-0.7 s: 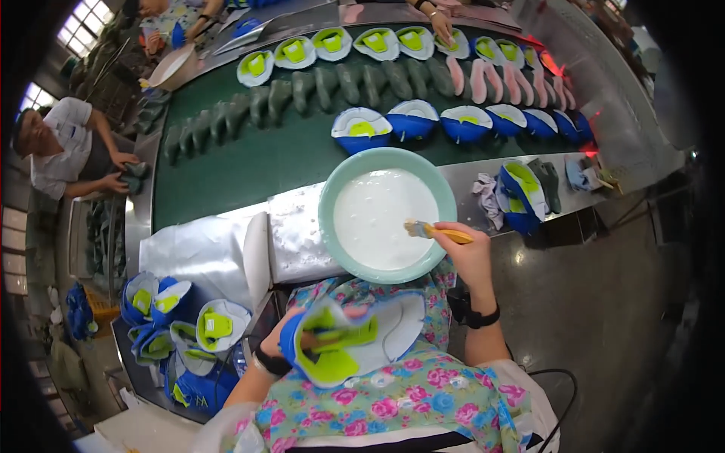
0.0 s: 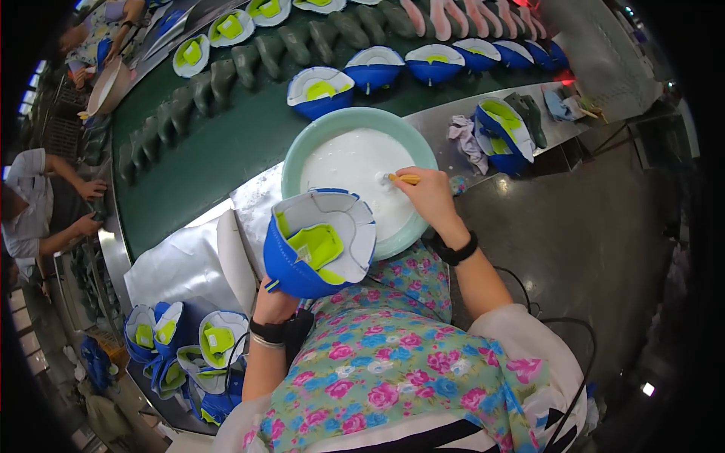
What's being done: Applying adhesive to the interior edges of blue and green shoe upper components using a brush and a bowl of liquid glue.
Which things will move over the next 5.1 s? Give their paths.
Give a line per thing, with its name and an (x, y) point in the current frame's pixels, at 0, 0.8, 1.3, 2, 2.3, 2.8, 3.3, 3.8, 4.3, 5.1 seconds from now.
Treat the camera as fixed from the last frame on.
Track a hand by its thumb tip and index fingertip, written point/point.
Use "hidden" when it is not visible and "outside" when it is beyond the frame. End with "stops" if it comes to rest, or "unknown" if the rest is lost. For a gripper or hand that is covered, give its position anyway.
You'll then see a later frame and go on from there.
yellow-handled glue brush: (401, 179) (406, 220) (424, 174) (449, 199) (446, 183) (419, 162) (416, 184) (333, 250) (315, 304) (353, 190)
blue and green shoe upper: (319, 242) (303, 205) (299, 217) (292, 199) (250, 113) (283, 111) stops
blue and green shoe upper: (169, 326) (169, 326) (169, 326) (169, 326) (169, 326) (169, 326) (159, 318) (281, 217) (276, 254) (299, 250)
left hand: (290, 266)/(296, 250) (292, 228)/(289, 210) (272, 223)/(277, 202) (256, 199)/(270, 182) (240, 131)/(244, 121) (180, 183)/(188, 175) (159, 329)/(159, 337) (275, 266)/(237, 276) (284, 306)/(248, 251) (268, 268)/(272, 251)
right hand: (397, 182)/(400, 174) (407, 207)/(410, 217) (419, 178)/(420, 168) (454, 181)/(453, 192) (457, 165)/(454, 178) (427, 114)/(418, 136) (398, 171)/(392, 190) (284, 276)/(286, 211) (309, 323)/(279, 292) (352, 201)/(351, 187)

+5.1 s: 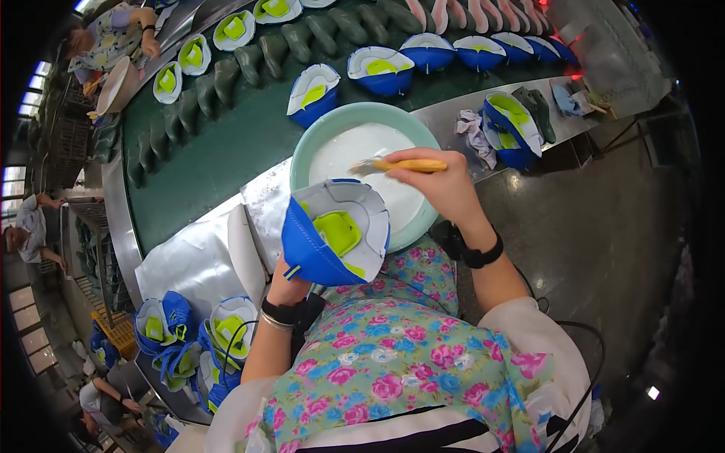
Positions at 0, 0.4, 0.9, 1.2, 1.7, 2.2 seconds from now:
yellow-handled glue brush: (399, 165) (407, 191) (390, 201) (345, 193) (368, 214) (394, 192)
blue and green shoe upper: (335, 232) (323, 219) (292, 209) (291, 236) (330, 257) (250, 124)
left hand: (303, 251)/(307, 233) (296, 241)/(297, 221) (269, 234)/(273, 219) (266, 234)/(288, 223) (293, 248)/(307, 253) (248, 140)/(251, 131)
right hand: (399, 176)/(397, 162) (399, 187)/(403, 188) (380, 198)/(386, 200) (347, 200)/(343, 187) (364, 212)/(367, 213) (402, 174)/(399, 184)

